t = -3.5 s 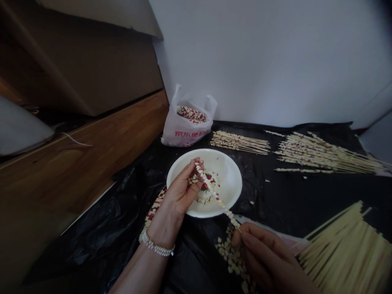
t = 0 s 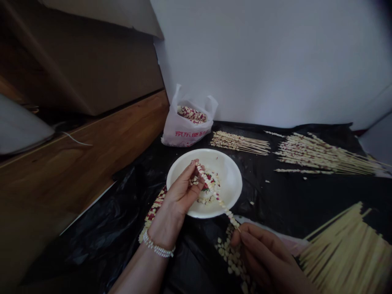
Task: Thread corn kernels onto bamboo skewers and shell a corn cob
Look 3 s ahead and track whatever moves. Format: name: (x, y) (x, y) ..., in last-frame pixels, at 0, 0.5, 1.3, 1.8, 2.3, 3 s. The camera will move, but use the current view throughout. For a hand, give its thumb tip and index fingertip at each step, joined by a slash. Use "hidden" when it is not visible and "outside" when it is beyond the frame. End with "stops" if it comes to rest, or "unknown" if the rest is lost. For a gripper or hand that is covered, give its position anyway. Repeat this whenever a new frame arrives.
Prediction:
bamboo skewer threaded with corn kernels: (225, 208) (225, 208) (229, 209) (249, 214) (256, 179) (255, 135)
right hand: (240, 231)/(234, 248) (241, 232)/(234, 247) (241, 228)/(233, 244) (251, 223)/(241, 233) (252, 183)/(244, 185) (255, 146)/(256, 143)

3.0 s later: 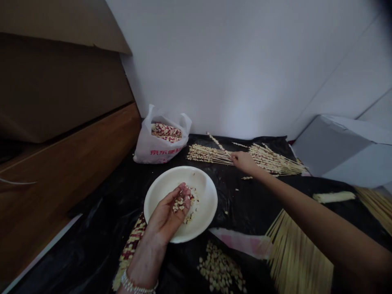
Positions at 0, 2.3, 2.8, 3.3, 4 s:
bare bamboo skewer: hidden hidden (270, 227) (259, 227) (254, 214)
handful of corn kernels: (179, 204) hidden (187, 210) (186, 216) (202, 226)
right hand: (227, 161)/(227, 157) (293, 250)/(290, 241) (292, 235)/(279, 229) (280, 234)/(273, 231) (269, 218)/(260, 219)

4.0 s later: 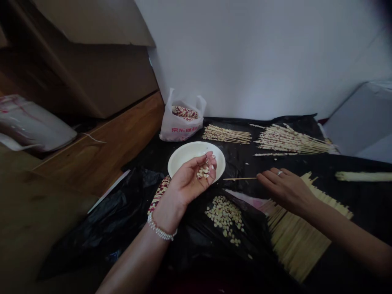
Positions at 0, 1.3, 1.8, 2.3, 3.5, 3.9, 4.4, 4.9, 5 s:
bare bamboo skewer: (255, 178) hidden hidden (164, 138) (244, 184) (252, 174) (340, 112) outside (352, 105)
handful of corn kernels: (204, 171) (174, 167) (161, 155) (162, 150) (187, 182) (192, 189) hidden hidden hidden
left hand: (207, 159)/(209, 152) (179, 150)/(182, 146) (163, 140)/(164, 133) (164, 138)/(166, 130) (193, 169)/(193, 176) (199, 176)/(198, 182) (207, 168)/(205, 168) (206, 165)/(204, 163) (206, 165)/(204, 163)

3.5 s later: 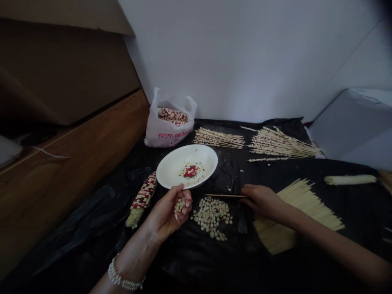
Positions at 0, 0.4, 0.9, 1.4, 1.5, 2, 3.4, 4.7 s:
bare bamboo skewer: (241, 196) (248, 185) (346, 127) outside (367, 124) (284, 193) (312, 180) (255, 218)
handful of corn kernels: (180, 205) (186, 213) hidden hidden hidden (221, 216) (236, 229) hidden
bunch of pale bamboo skewers: (294, 216) (294, 216) (294, 216) (294, 216) (294, 216) (294, 216) (295, 186) (292, 190)
left hand: (187, 187)/(187, 198) (193, 195)/(193, 202) (203, 188)/(201, 189) (202, 181)/(199, 180) (201, 181)/(199, 180) (228, 200)/(229, 203) (244, 214)/(246, 217) (235, 205)/(245, 204)
right hand: (243, 198)/(245, 202) (245, 186)/(248, 187) (379, 103)/(313, 116) (391, 92)/(372, 110) (375, 98)/(349, 115) (289, 213)/(281, 194) (277, 189)/(275, 181) (258, 221)/(260, 240)

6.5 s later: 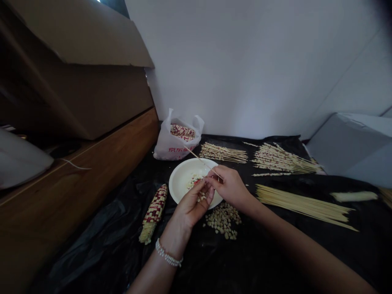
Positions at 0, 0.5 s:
bare bamboo skewer: (207, 165) (217, 167)
handful of corn kernels: (202, 194) (195, 191)
left hand: (205, 182)/(204, 177) (197, 177)/(198, 169)
right hand: (209, 179)/(208, 181) (221, 174)/(217, 178)

